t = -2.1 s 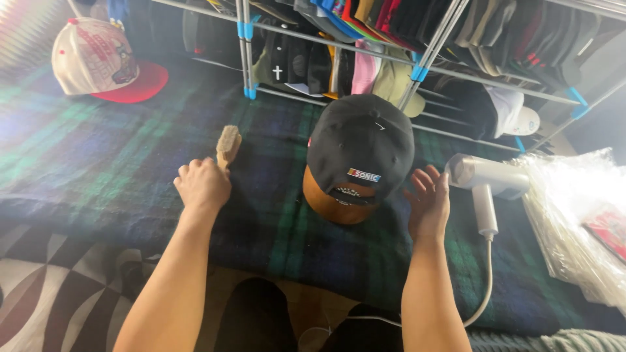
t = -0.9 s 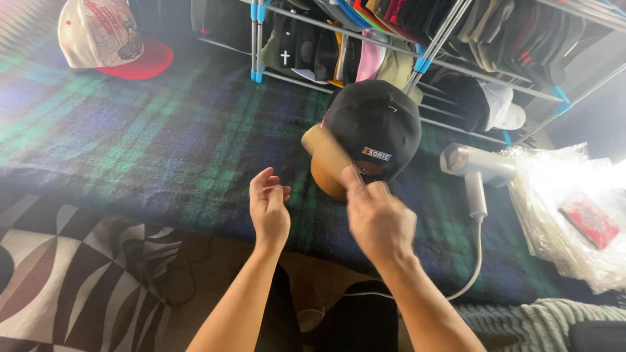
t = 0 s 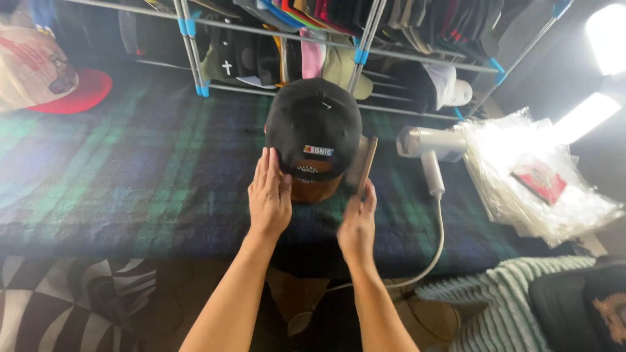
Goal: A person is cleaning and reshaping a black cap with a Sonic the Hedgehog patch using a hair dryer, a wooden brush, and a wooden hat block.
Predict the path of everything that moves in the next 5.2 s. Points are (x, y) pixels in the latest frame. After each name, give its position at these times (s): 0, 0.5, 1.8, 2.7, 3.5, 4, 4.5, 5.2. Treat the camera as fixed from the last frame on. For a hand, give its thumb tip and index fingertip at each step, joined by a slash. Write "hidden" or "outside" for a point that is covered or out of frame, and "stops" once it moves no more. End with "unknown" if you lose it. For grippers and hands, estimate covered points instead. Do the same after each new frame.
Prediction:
black Sonic cap: (313, 129) (313, 129) (313, 129) (313, 129) (318, 125) (320, 124) (320, 124) (318, 102)
wooden brush: (363, 174) (379, 139) (274, 107) (416, 174) (406, 176) (400, 178) stops
left hand: (291, 176)/(276, 150) (291, 179)/(277, 153) (264, 111)/(274, 123) (261, 156)/(258, 148) (273, 117)/(277, 125) (275, 115)/(274, 122) (276, 104)/(283, 121) (259, 99)/(266, 102)
right hand: (355, 198)/(368, 182) (374, 172)/(383, 158) (324, 220)/(322, 207) (413, 200)/(417, 185) (366, 138)/(359, 140) (366, 139)/(359, 141) (365, 136)/(358, 140) (380, 116)/(373, 110)

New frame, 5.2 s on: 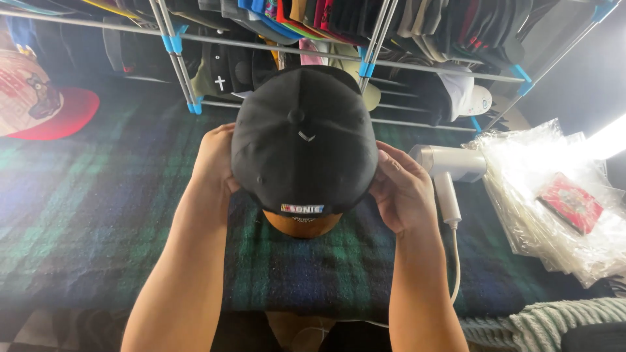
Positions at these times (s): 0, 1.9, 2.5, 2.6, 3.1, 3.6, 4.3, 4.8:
black Sonic cap: (304, 142) (302, 313) (284, 317) (281, 320) (277, 323) (273, 334) (263, 342) (273, 327)
left hand: (242, 127)/(250, 128) outside (306, 316)/(258, 284) (303, 302)/(259, 282) (248, 270)/(249, 277) (282, 311)/(260, 298) (246, 316)/(243, 322) (177, 349)/outside
right hand: (380, 152)/(373, 143) (367, 278)/(359, 238) (350, 257)/(348, 223) (348, 258)/(347, 223) (350, 255)/(345, 218) (346, 268)/(345, 229) (343, 272)/(343, 230) (345, 262)/(343, 221)

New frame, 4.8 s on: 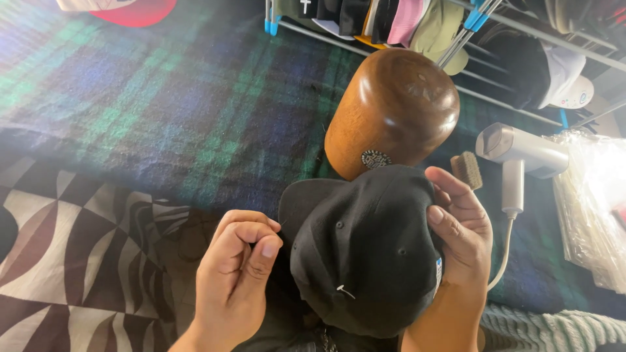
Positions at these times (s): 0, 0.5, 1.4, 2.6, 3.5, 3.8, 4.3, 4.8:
black Sonic cap: (360, 248) (364, 242) (398, 215) (399, 148) (412, 175) (414, 197) (408, 223) (410, 242)
left hand: (270, 241)/(276, 249) (213, 246)/(229, 253) (181, 313)/(167, 309) (347, 74)/(348, 89) (360, 218)/(369, 107) (367, 258)/(384, 141) (379, 268)/(386, 199) (378, 252)/(357, 270)
right hand: (430, 210)/(431, 172) (434, 201)/(434, 166) (464, 163)/(457, 123) (513, 94)/(479, 60) (445, 224)/(484, 174) (450, 249)/(481, 198) (447, 264)/(462, 229) (459, 283)/(451, 278)

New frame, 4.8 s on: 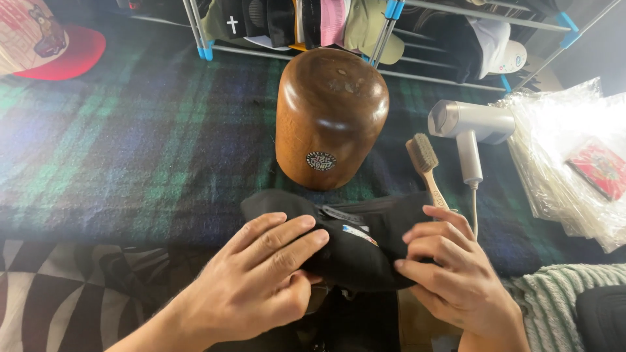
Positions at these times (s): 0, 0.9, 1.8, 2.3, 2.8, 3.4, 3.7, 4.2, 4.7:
black Sonic cap: (347, 242) (352, 248) (353, 248) (337, 251) (341, 245) (343, 251) (346, 271) (346, 298) (328, 273)
left hand: (312, 261)/(292, 284) (309, 277)/(321, 282) (301, 198)/(305, 171) (289, 189)/(299, 188) (298, 198)/(309, 183) (321, 213)/(328, 210) (332, 217)/(335, 225) (336, 245)/(342, 242) (313, 216)/(320, 210)
right hand: (407, 272)/(398, 269) (399, 272)/(381, 255) (416, 189)/(414, 166) (397, 212)/(386, 188) (408, 215)/(409, 208) (394, 236)/(388, 209) (396, 231)/(387, 228) (379, 260)/(370, 260) (387, 208)/(377, 200)

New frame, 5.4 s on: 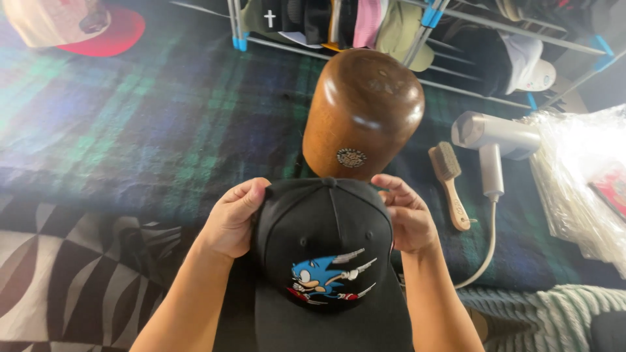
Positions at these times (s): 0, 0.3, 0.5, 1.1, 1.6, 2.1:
black Sonic cap: (328, 262) (258, 247) (203, 208) (174, 138) (104, 53) outside
left hand: (260, 185)/(268, 202) (165, 166)/(181, 192) (105, 137)/(117, 164) (90, 126)/(95, 115) outside/(0, 16) (16, 6)/outside
right hand: (388, 216)/(376, 175) (325, 200)/(305, 165) (266, 164)/(246, 132) (187, 101)/(185, 84) (138, 17)/(157, 53) (145, 22)/(151, 4)

